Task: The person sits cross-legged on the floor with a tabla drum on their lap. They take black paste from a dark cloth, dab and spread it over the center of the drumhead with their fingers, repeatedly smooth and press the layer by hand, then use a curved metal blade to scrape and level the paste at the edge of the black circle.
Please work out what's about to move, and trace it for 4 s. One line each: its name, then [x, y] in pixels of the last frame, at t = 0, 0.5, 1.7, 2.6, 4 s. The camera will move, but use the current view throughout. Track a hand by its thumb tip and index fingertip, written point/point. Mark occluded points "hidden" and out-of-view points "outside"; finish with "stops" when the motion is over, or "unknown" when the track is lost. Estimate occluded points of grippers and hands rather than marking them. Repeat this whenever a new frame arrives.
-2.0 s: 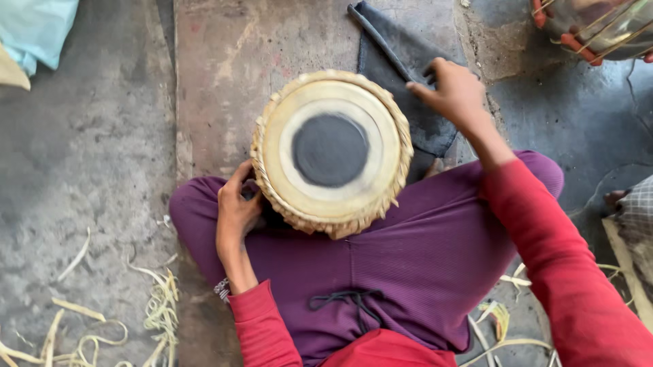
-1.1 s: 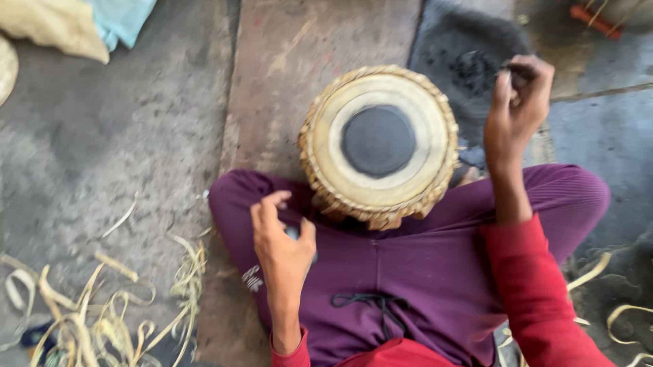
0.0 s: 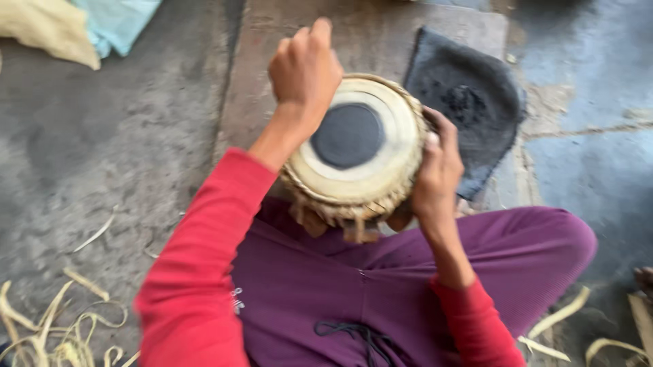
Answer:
tabla drum with black center: [352, 148] [351, 146] [361, 147] [368, 159] [384, 188]
left hand: [341, 57]/[341, 58] [334, 49]/[333, 58] [352, 74]/[349, 71] [350, 84]/[350, 74] [358, 142]/[332, 116]
right hand: [432, 129]/[427, 105] [433, 133]/[425, 107] [443, 138]/[437, 117] [451, 153]/[446, 131] [348, 208]/[354, 176]

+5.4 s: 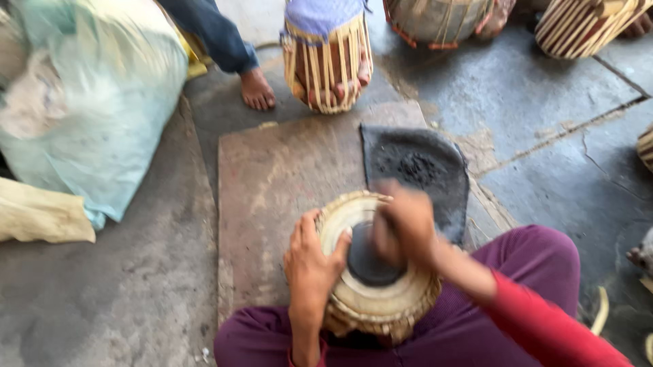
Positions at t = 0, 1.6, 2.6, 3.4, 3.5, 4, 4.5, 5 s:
smooth black polishing stone: hidden [376, 204] hidden outside stops
left hand: [345, 232]/[316, 212] [332, 241]/[309, 225] [326, 227]/[313, 227] [323, 228]/[314, 214] [324, 228]/[315, 214] [309, 226]/[317, 214] [315, 229]/[314, 217] [315, 233]/[313, 220]
right hand: [361, 228]/[359, 207] [358, 203]/[360, 191] unknown

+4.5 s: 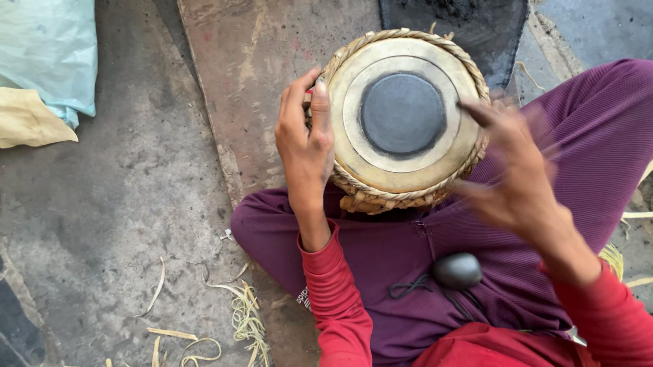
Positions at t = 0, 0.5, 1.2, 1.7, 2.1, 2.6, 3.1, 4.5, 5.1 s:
tabla drum with black center: [403, 119] [400, 122] [386, 121] [324, 132] [308, 141] [311, 135] [313, 132] [345, 127] [338, 122]
smooth black polishing stone: [456, 270] [456, 270] [456, 270] [456, 270] [456, 270] [456, 270] [465, 262] [255, 100] hidden
left hand: [317, 87]/[314, 73] [317, 92]/[312, 76] [468, 166]/[430, 89] [351, 155]/[298, 93] [322, 223]/[257, 193] [374, 242]/[323, 227] [484, 282]/[453, 249] [295, 81]/[301, 103] [339, 73]/[343, 78]
right hand: [430, 188]/[423, 143] [426, 199]/[416, 165] [472, 155]/[480, 87] [347, 207]/[361, 103] [314, 210]/[313, 106] [338, 191]/[350, 83] [350, 179]/[365, 78] [390, 182]/[414, 80] [386, 177]/[414, 77]

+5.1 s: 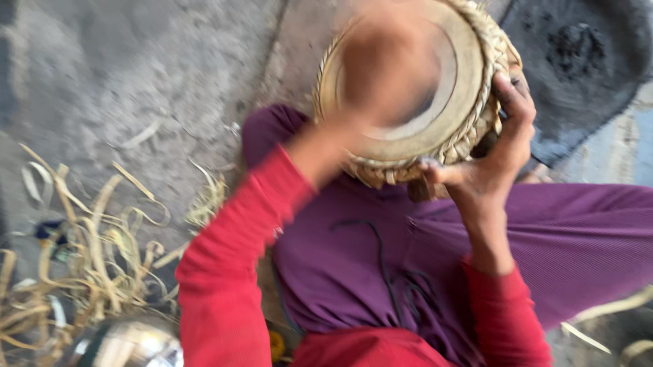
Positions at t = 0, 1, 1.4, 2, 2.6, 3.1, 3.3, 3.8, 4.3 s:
tabla drum with black center: [408, 87] [418, 87] [413, 87] [409, 89] [410, 86] [420, 88] [416, 92] [414, 88] [433, 102]
left hand: [445, 40]/[445, 47] outside/[392, 6] [369, 1]/[368, 16] [432, 18]/[431, 24] [489, 35]/[496, 33] outside [426, 20]/[431, 24] [434, 49]/[438, 58] [410, 45]/[414, 59]
right hand: [416, 163]/[504, 91] [406, 160]/[503, 106] [399, 157]/[498, 105] [391, 170]/[502, 93] [399, 180]/[512, 100] [399, 173]/[508, 105] [400, 174]/[508, 105] [406, 171]/[511, 107] [424, 187]/[527, 133]

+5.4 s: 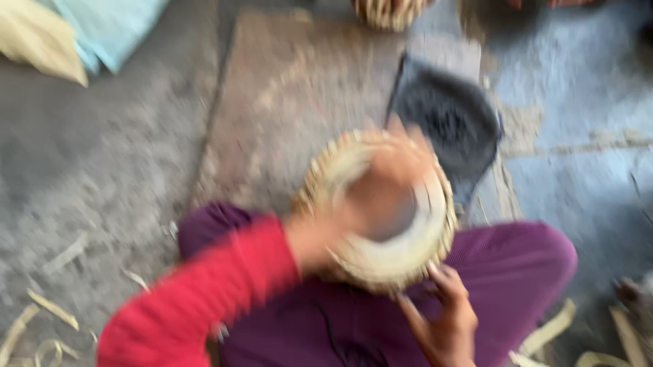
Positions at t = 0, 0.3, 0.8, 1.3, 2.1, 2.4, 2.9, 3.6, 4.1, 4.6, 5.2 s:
left hand: [414, 164]/[413, 168] [407, 174]/[406, 178] [393, 163]/[389, 165] [393, 171]/[389, 171] [401, 227]/[397, 247] [401, 227]/[398, 244] [419, 265]/[413, 281] [299, 349]/[290, 345] [207, 315]/[177, 302] [316, 197]/[333, 169] outside
right hand: [405, 293]/[441, 265] [480, 259]/[545, 249] [465, 165]/[438, 164] [470, 153]/[469, 140] [486, 117]/[498, 93] [472, 122]/[457, 107] [472, 132]/[464, 125] [478, 115]/[472, 113] [472, 120]/[467, 116] [495, 127]/[507, 103] outside

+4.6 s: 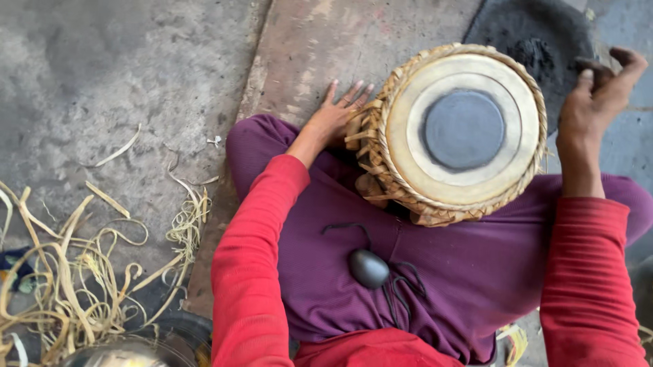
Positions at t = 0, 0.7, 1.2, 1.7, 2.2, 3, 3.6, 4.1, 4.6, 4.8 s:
tabla drum with black center: [457, 136] [457, 136] [457, 136] [457, 136] [457, 136] [461, 136] [446, 144] [442, 140] stops
smooth black polishing stone: [368, 268] [368, 268] [368, 268] [368, 268] [368, 268] [368, 268] [374, 269] [415, 281] hidden hidden
left hand: [359, 128]/[382, 98] [486, 322]/[490, 318] [528, 299]/[538, 285] [489, 336]/[519, 307] unknown
right hand: [590, 63]/[620, 31] outside outside outside [628, 239]/[652, 223] [604, 155]/[652, 138] [554, 164]/[636, 158] [534, 163]/[616, 159] [534, 162]/[610, 160] [536, 160]/[613, 163]

